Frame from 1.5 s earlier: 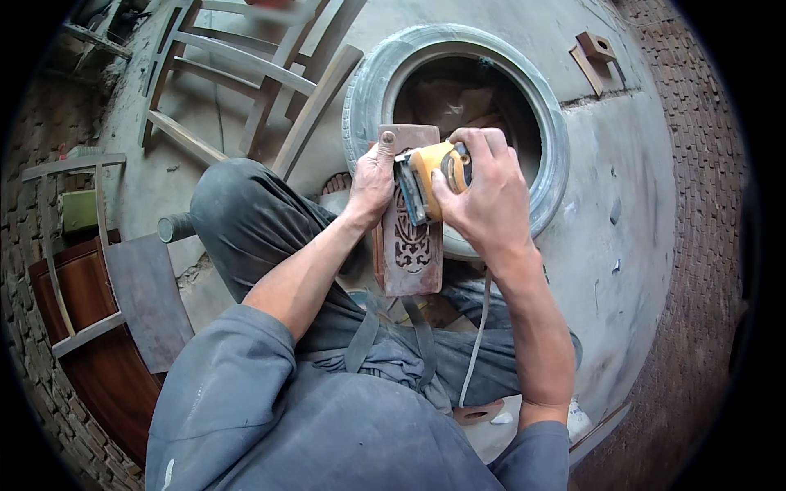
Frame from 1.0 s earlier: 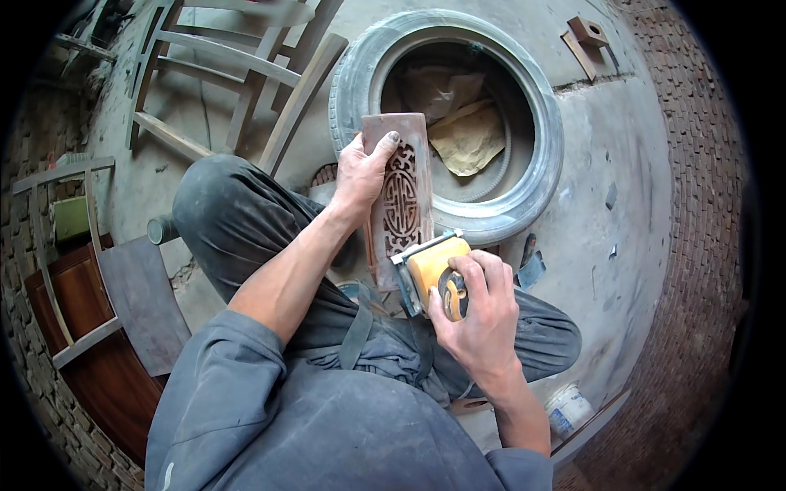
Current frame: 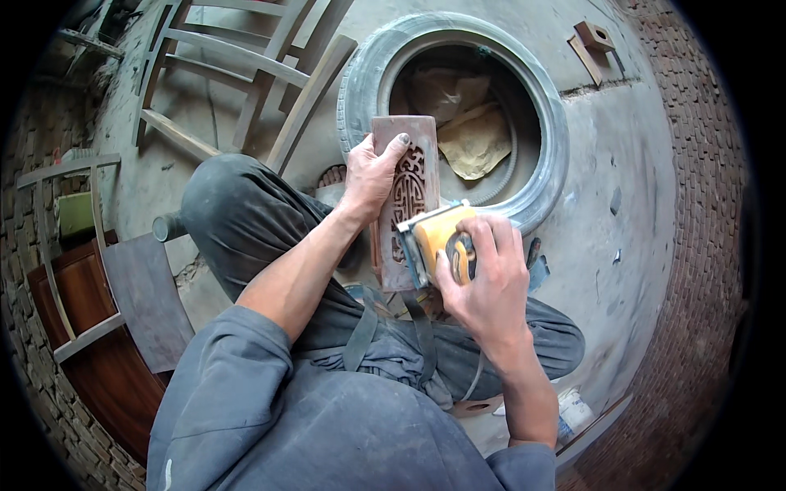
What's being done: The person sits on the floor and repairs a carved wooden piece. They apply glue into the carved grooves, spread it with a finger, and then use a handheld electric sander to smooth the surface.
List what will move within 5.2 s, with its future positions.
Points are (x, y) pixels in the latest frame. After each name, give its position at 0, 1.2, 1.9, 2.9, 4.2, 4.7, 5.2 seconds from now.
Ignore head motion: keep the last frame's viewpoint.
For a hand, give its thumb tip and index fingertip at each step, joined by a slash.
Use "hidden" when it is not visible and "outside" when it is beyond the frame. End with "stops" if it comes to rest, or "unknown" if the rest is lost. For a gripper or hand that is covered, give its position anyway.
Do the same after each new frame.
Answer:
yellow electric palm sander: (441, 242) (411, 291) (437, 269) (445, 270) (447, 295) (446, 246) (452, 231)
right hand: (450, 258)/(465, 229) (417, 319)/(423, 294) (441, 290)/(455, 264) (452, 290)/(467, 265) (455, 311)/(471, 290) (458, 260)/(475, 234) (473, 227)/(490, 202)

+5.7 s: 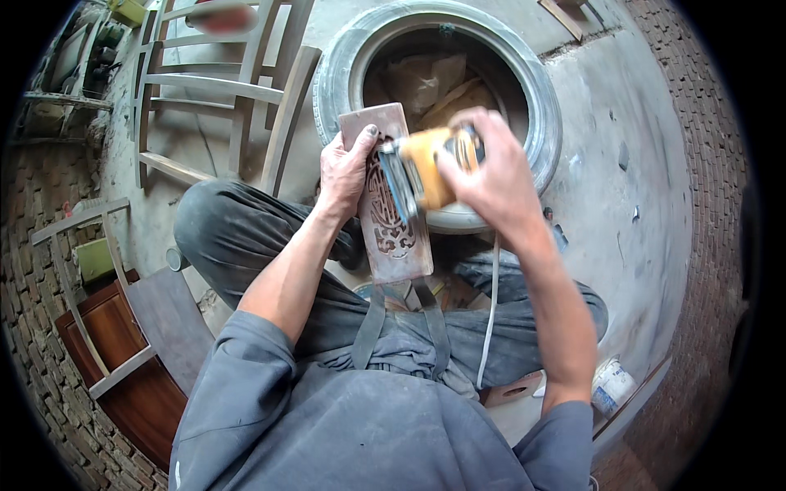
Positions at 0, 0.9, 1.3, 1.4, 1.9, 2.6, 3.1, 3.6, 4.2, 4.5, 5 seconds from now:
yellow electric palm sander: (426, 171) (437, 277) (433, 264) (432, 270) (426, 244) (424, 252) (417, 266) (414, 260) (411, 220) (415, 255) (410, 218)
right hand: (445, 154)/(459, 128) (445, 301)/(457, 270) (442, 285)/(450, 253) (442, 288)/(450, 255) (437, 265)/(443, 232) (434, 275)/(437, 243) (431, 291)/(427, 264) (432, 295)/(418, 266) (433, 248)/(421, 222) (438, 284)/(422, 258) (433, 243)/(421, 216)

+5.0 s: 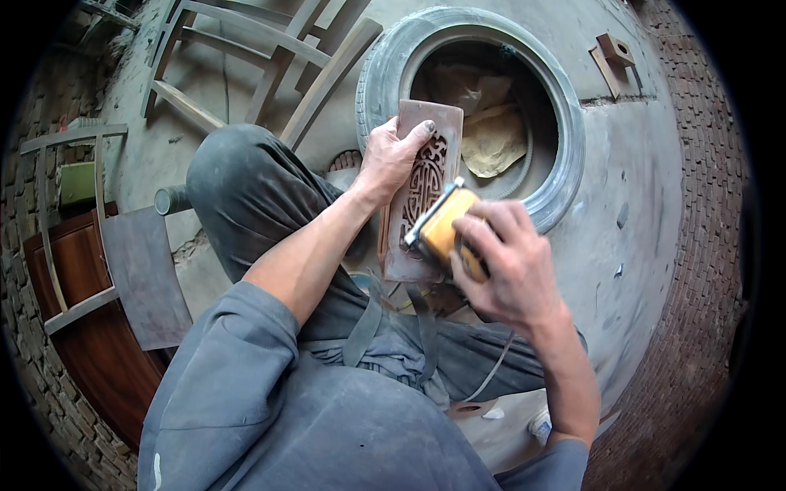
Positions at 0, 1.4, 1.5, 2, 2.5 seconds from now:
yellow electric palm sander: (450, 226) (446, 304) (453, 302) (452, 279) (454, 285)
left hand: (431, 125)/(433, 126) (429, 127)/(426, 129) (428, 139)/(423, 142) (423, 152)/(421, 158) (427, 152)/(424, 158)
right hand: (463, 255)/(463, 227) (447, 335)/(462, 308) (453, 330)/(477, 298) (450, 307)/(475, 275) (454, 308)/(477, 273)

